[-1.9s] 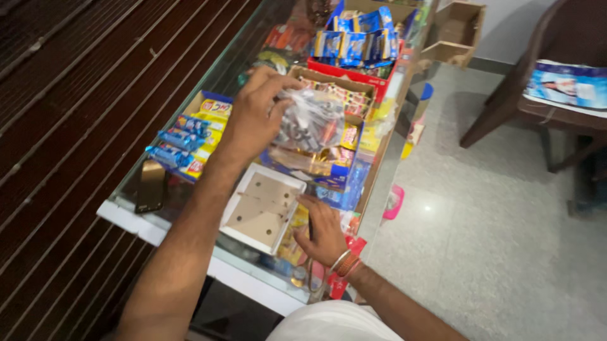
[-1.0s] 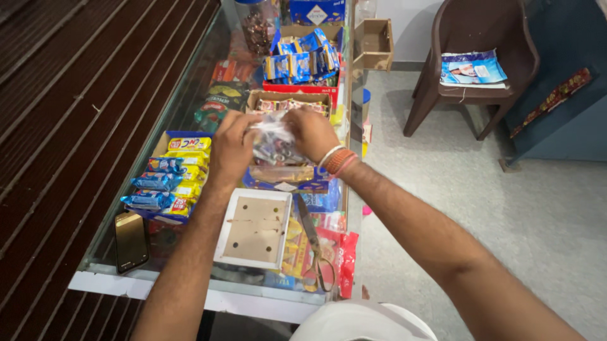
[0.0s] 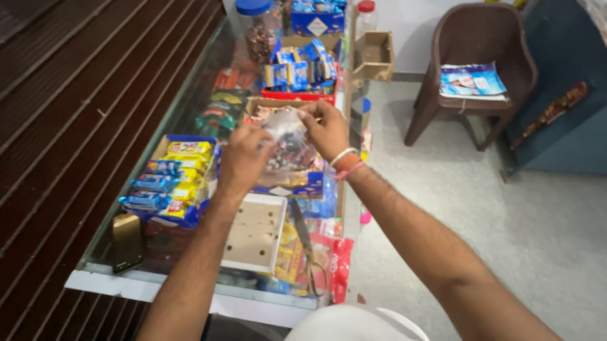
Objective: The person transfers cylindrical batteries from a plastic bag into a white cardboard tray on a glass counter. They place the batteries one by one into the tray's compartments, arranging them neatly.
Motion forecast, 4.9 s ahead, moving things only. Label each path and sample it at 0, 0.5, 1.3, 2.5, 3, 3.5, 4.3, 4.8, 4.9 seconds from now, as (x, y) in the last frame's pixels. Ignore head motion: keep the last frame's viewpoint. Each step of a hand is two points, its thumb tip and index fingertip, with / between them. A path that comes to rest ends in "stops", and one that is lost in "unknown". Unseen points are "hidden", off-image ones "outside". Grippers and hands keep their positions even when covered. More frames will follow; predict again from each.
clear plastic bag of spools: (288, 145) (276, 143) (284, 141) (288, 142) (286, 138) (276, 137) (282, 144) (286, 147) (286, 147)
left hand: (271, 145)/(268, 139) (251, 126)/(252, 122) (244, 137)/(259, 142) (276, 141)/(277, 136) (275, 160)/(269, 132) (276, 164)/(271, 136) (274, 164)/(275, 141) (274, 158)/(278, 141) (275, 150)/(277, 141)
right hand: (302, 115)/(304, 117) (294, 117)/(296, 102) (306, 145)/(297, 107) (297, 134)/(300, 135) (302, 158)/(305, 113) (274, 147)/(272, 123) (285, 159)/(288, 129) stops

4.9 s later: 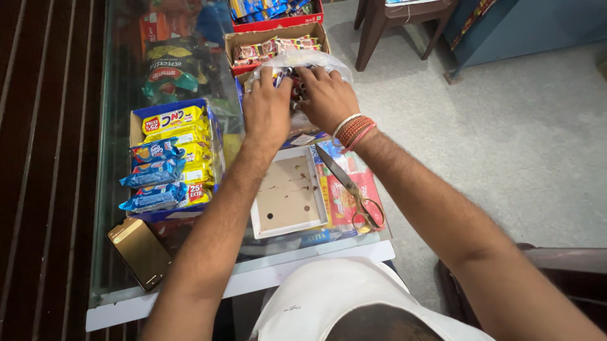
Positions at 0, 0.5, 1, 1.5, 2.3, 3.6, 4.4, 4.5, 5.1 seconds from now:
blue-gray thread spool: hidden hidden hidden hidden hidden (281, 79) (302, 162) (306, 157) (307, 156)
red spool with white label: hidden hidden hidden hidden hidden (263, 100) (265, 169) (252, 167) hidden
dark brown thread spool: hidden hidden hidden hidden hidden (262, 112) (262, 178) (251, 175) (252, 181)
left hand: (284, 97)/(286, 86) (283, 103)/(285, 84) (286, 102)/(289, 83) (281, 104)/(284, 85) (286, 106)/(284, 80) (281, 95)/(267, 92) (276, 167)/(270, 159) (263, 163)/(257, 158) (260, 174)/(258, 165)
right hand: (303, 105)/(300, 66) (304, 103)/(300, 64) (301, 97)/(294, 79) (300, 110)/(292, 84) (299, 105)/(293, 72) (297, 112)/(296, 70) (307, 164)/(306, 152) (311, 163)/(314, 153) (307, 166)/(318, 158)

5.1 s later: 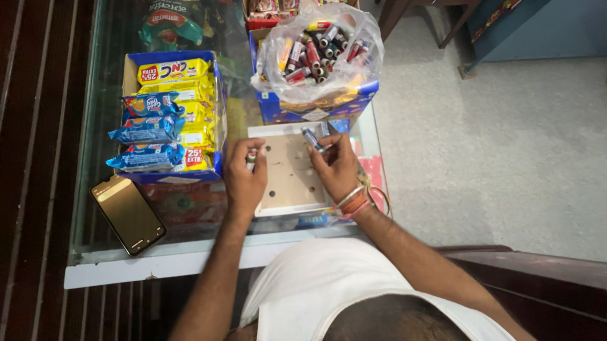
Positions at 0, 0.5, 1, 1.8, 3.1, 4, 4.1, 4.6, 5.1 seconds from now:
white cardboard tray: (292, 169) (291, 170) (298, 181) stops
blue-gray thread spool: (312, 140) (307, 143) (312, 158) (273, 158) hidden (289, 158) (282, 158) (276, 158) (272, 159)
maroon spool with blue label: hidden hidden hidden hidden (260, 160) (296, 154) (290, 153) (284, 155) (281, 158)
left hand: (261, 151)/(260, 142) (267, 154)/(263, 146) (271, 152)/(269, 140) (258, 147)/(256, 141) (252, 152)/(256, 142) (254, 143)/(254, 138) stops
right hand: (311, 151)/(324, 144) (309, 153)/(322, 145) (313, 166)/(324, 154) (278, 169)/(284, 156) (269, 170)/(267, 160) (297, 157)/(304, 145) (293, 158)/(295, 143) (289, 170)/(293, 138) (286, 175)/(287, 145)

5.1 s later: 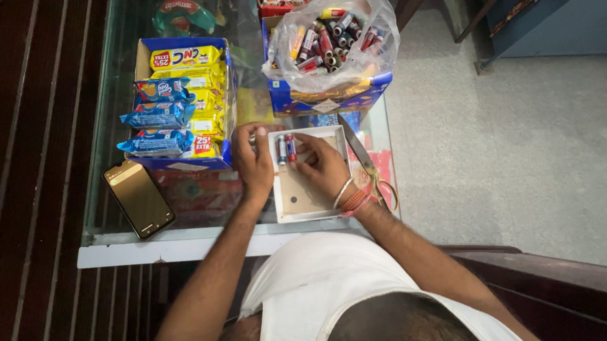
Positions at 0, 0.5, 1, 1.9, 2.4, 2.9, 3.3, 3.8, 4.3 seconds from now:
red spool with white label: hidden hidden hidden hidden (303, 144) (292, 149) stops
dark brown thread spool: (252, 140) (252, 141) (252, 141) (277, 172) (260, 151) (259, 144) (257, 146) (267, 159) (312, 151)
left hand: (262, 129)/(260, 129) (262, 130)/(262, 131) (260, 132)/(262, 129) (289, 163)/(292, 149) (271, 140)/(270, 137) (268, 138)/(261, 127) (266, 144)/(262, 122) (279, 153)/(275, 131) (279, 146)/(276, 129)
right hand: (295, 166)/(296, 136) (286, 165)/(288, 145) (287, 164)/(292, 140) (287, 167)/(282, 155) (304, 141)/(308, 139) (297, 157)/(301, 139) (296, 156)/(300, 142) (290, 152)/(295, 148) (310, 143)/(326, 132)

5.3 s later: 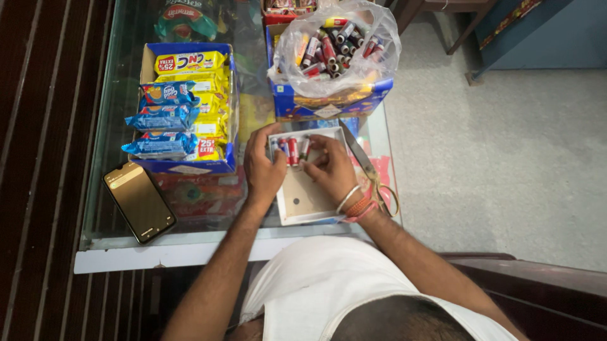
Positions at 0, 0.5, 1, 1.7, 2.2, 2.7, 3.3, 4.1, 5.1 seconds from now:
left hand: (276, 150)/(276, 127) (289, 161)/(287, 129) (291, 165)/(289, 129) (287, 167)/(284, 129) (287, 170)/(281, 132) (287, 168)/(282, 132) (288, 166)/(284, 131) (289, 169)/(281, 129) (292, 169)/(277, 130)
right hand: (306, 166)/(313, 138) (300, 171)/(305, 143) (299, 171)/(304, 143) (301, 171)/(304, 142) (298, 170)/(300, 140) (300, 171)/(302, 142) (302, 171)/(303, 143) (304, 173)/(306, 145) (314, 83)/(304, 46)

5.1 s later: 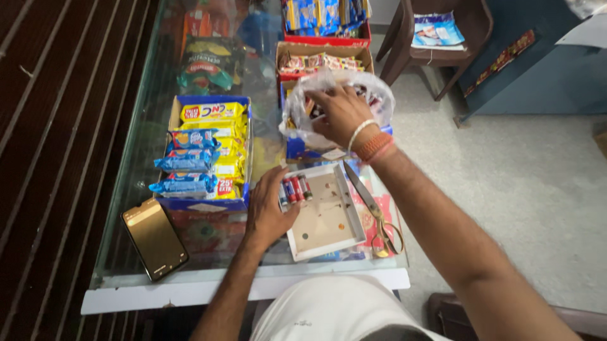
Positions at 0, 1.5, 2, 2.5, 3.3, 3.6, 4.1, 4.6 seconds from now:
bunch of yellow, dark and red spools: hidden (306, 109) (338, 104) (322, 186) (320, 187) (318, 191) (317, 193) (328, 185)
dark thread spool: hidden hidden hidden hidden hidden (301, 196) (301, 199) (288, 193)
left hand: (298, 204)/(284, 168) (296, 205)/(284, 171) (297, 206)/(287, 172) (304, 209)/(297, 178) (302, 207)/(301, 191) (298, 205)/(299, 188) (301, 206)/(296, 194) (292, 198)/(283, 188)
right hand: (319, 125)/(310, 94) (309, 116)/(297, 106) (333, 106)/(325, 92) (322, 182)/(309, 175) (317, 186)/(306, 182) (315, 189)/(303, 187) (312, 189)/(305, 192) (322, 183)/(324, 195)

